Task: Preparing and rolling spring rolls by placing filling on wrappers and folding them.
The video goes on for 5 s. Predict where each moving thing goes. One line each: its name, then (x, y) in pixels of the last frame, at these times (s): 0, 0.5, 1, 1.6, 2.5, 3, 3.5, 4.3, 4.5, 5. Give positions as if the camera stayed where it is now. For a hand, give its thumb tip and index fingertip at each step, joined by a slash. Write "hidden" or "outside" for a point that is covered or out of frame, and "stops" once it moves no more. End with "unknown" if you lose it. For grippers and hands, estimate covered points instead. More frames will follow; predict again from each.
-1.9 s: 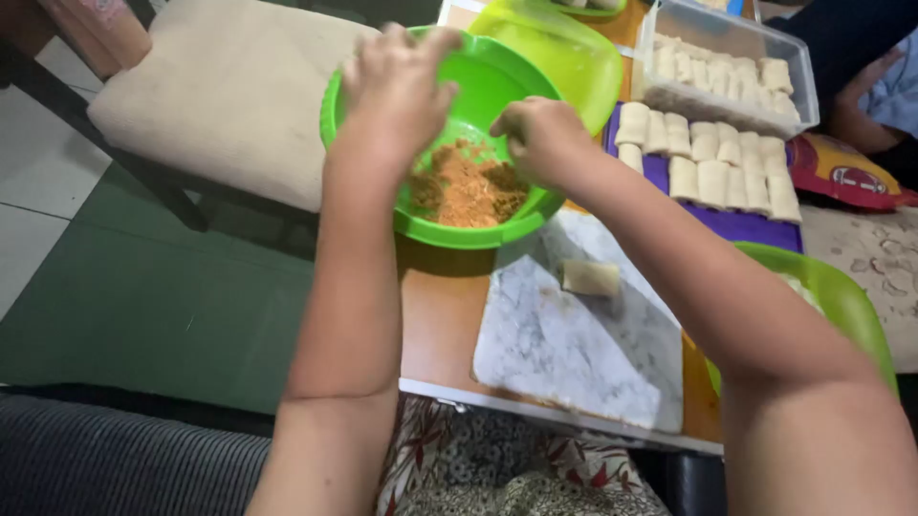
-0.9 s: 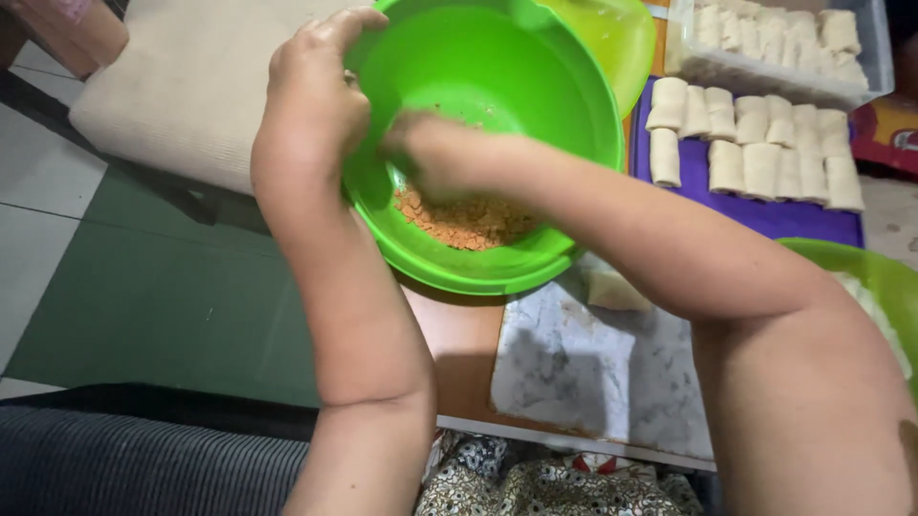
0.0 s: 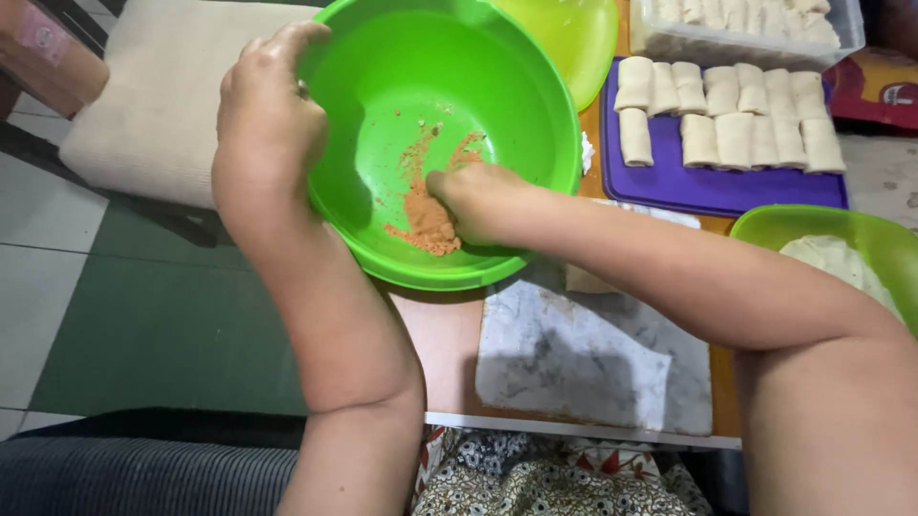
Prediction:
large green mixing bowl: (438, 139) (437, 143) (437, 147) (435, 154) (435, 156) (427, 152) (428, 152) (427, 159) stops
left hand: (286, 85)/(316, 28) (304, 86)/(321, 28) (294, 90)/(320, 31) (286, 94)/(315, 40) (290, 89)/(320, 32) (287, 78)/(298, 45) (278, 89)/(307, 38) (287, 86)/(315, 35) (295, 88)/(322, 36) (283, 94)/(309, 42)
right hand: (461, 218)/(439, 187) (443, 174)/(449, 166) (430, 184)/(434, 183) (453, 210)/(435, 203) (375, 232)/(372, 221) (459, 232)/(457, 233) (458, 250)/(446, 262) (445, 213)/(428, 211) (380, 252)/(366, 228) (471, 167)/(466, 156)

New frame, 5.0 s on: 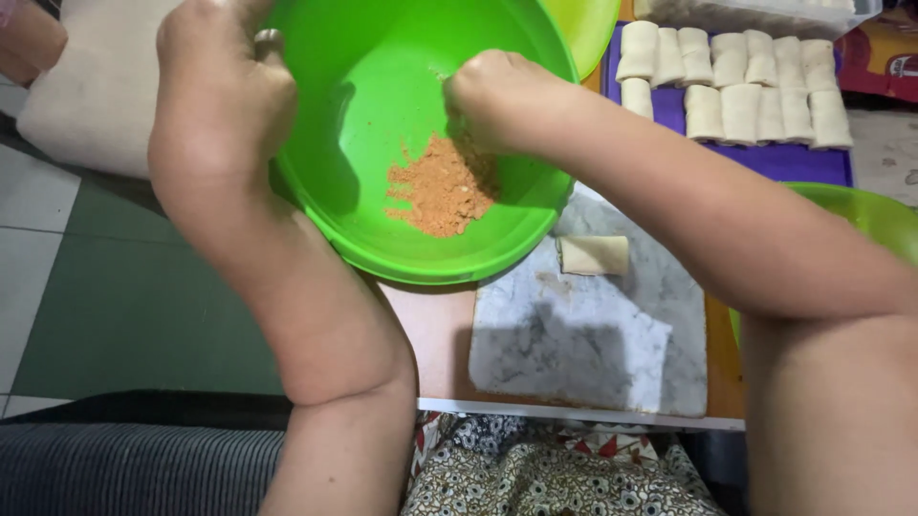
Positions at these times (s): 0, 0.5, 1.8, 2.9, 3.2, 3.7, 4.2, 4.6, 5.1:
large green mixing bowl: (423, 122) (428, 123) (422, 122) (420, 115) (370, 121) stops
spring roll: (594, 255) (594, 255) (594, 255) (594, 255) (588, 253) (574, 253) (580, 248) (572, 264) (574, 258)
left hand: (260, 41)/outside (268, 38)/outside (268, 45)/outside (471, 152)/(509, 106) (577, 262)/(601, 238) (549, 286)/(570, 243) (561, 274)/(572, 236) (562, 248)/(558, 250) (566, 252)/(567, 237)
right hand: (472, 131)/(468, 119) (476, 149)/(449, 106) (454, 176)/(452, 168) unknown

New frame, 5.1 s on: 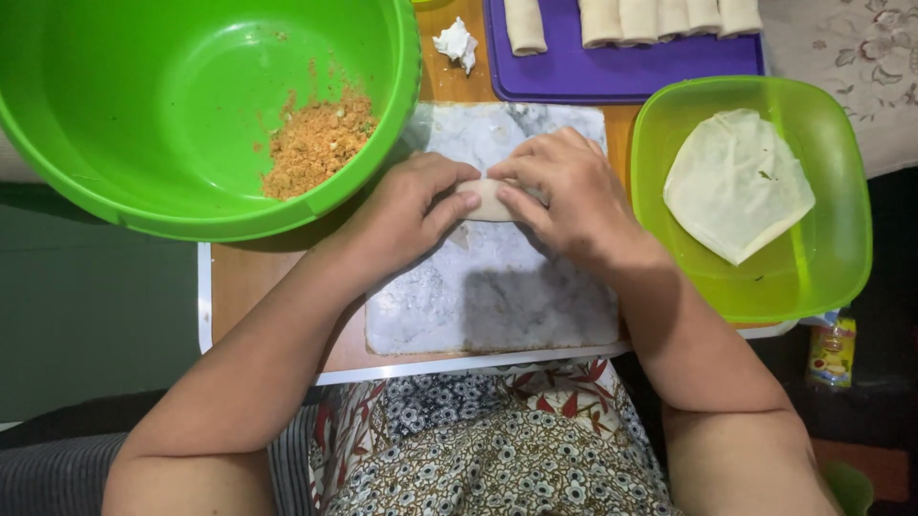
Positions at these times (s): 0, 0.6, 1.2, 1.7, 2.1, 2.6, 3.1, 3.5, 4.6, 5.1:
right hand: (502, 194)/(496, 174) (501, 194)/(507, 184) (500, 183)/(495, 162) (494, 196)/(500, 179) (496, 189)/(496, 168) (496, 194)/(504, 183) (493, 193)/(498, 172) (502, 201)/(508, 186) (506, 180)/(506, 170) (507, 172)/(508, 159)

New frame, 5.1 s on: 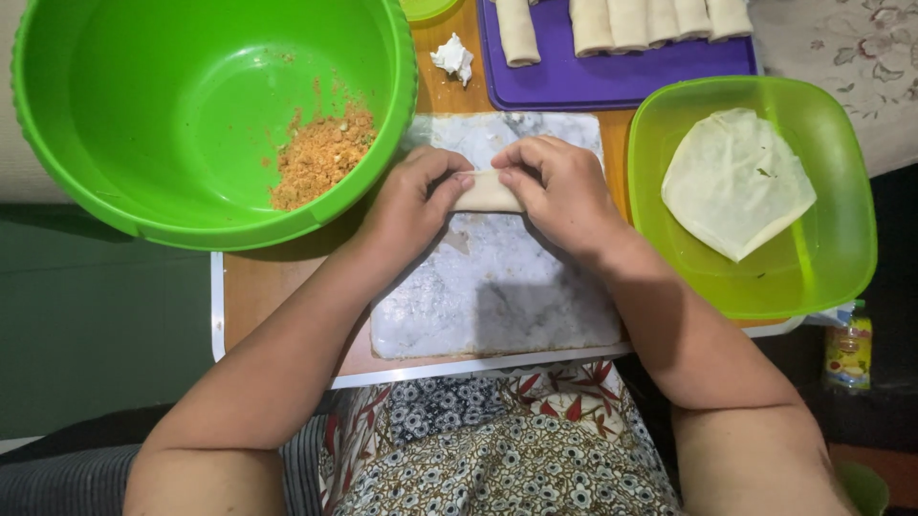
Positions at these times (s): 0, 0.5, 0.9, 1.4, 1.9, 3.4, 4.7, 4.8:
spring roll: (486, 192) (488, 199) (489, 205) (486, 211) (489, 216) (496, 219) (488, 219) (488, 216)
left hand: (469, 183)/(467, 175) (470, 188)/(470, 171) (474, 193)/(472, 181) (484, 226)/(489, 185) (487, 222)/(481, 207) (476, 214)/(477, 210) (490, 232)/(490, 208) (491, 232)/(490, 206)
right hand: (501, 175)/(501, 162) (502, 186)/(504, 170) (496, 207)/(501, 170) (503, 205)/(498, 194) (494, 228)/(501, 202) (515, 225)/(511, 200) (513, 206)/(507, 200) (515, 200)/(508, 196)

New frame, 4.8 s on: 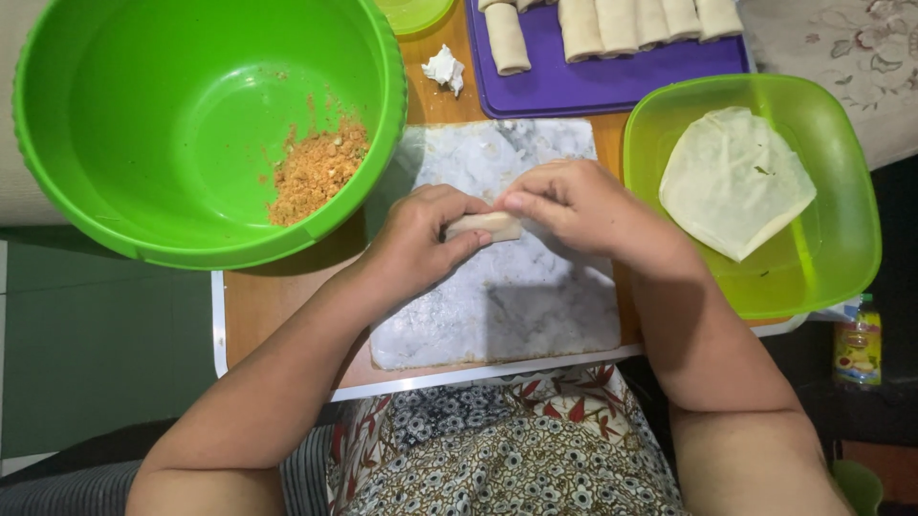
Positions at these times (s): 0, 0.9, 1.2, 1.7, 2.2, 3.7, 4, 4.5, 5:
spring roll: (483, 226) (485, 228) (485, 226) (486, 199) (484, 222) (482, 196) (498, 182) (511, 184) (502, 183)
left hand: (487, 242)/(485, 217) (461, 235)/(473, 193) (462, 237)/(476, 189) (466, 213)/(454, 167) (460, 222)/(456, 191) (474, 206)/(469, 159) (471, 206)/(454, 137) (457, 203)/(466, 181) (462, 207)/(463, 184)
right hand: (510, 209)/(503, 205) (505, 221)/(501, 201) (504, 233)/(499, 209) (497, 217)/(499, 194) (497, 218)/(498, 193) (490, 205)/(482, 155) (503, 203)/(493, 160) (523, 191)/(521, 143) (514, 191)/(515, 138)

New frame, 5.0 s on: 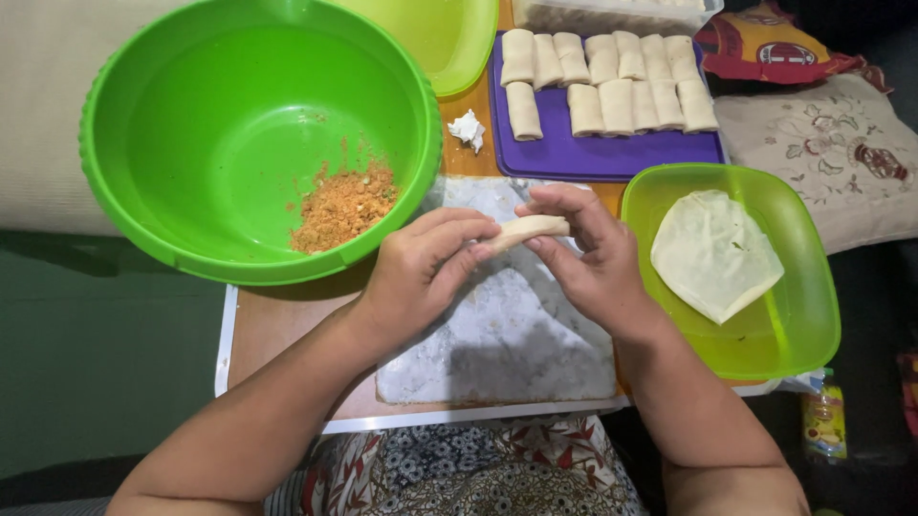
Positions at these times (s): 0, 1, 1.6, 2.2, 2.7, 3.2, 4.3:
spring roll: (524, 232) (503, 243) (516, 236) stops
left hand: (488, 250)/(491, 230) (489, 259)/(479, 203) (473, 235)/(480, 195) (478, 242)/(477, 196) (480, 243)/(477, 200) (481, 244)/(479, 192) (482, 246)/(470, 197)
right hand: (531, 241)/(536, 195) (515, 250)/(504, 226) (528, 228)/(516, 187) (527, 228)/(515, 188) (527, 232)/(515, 190) (535, 226)/(518, 187) (536, 227)/(522, 183)

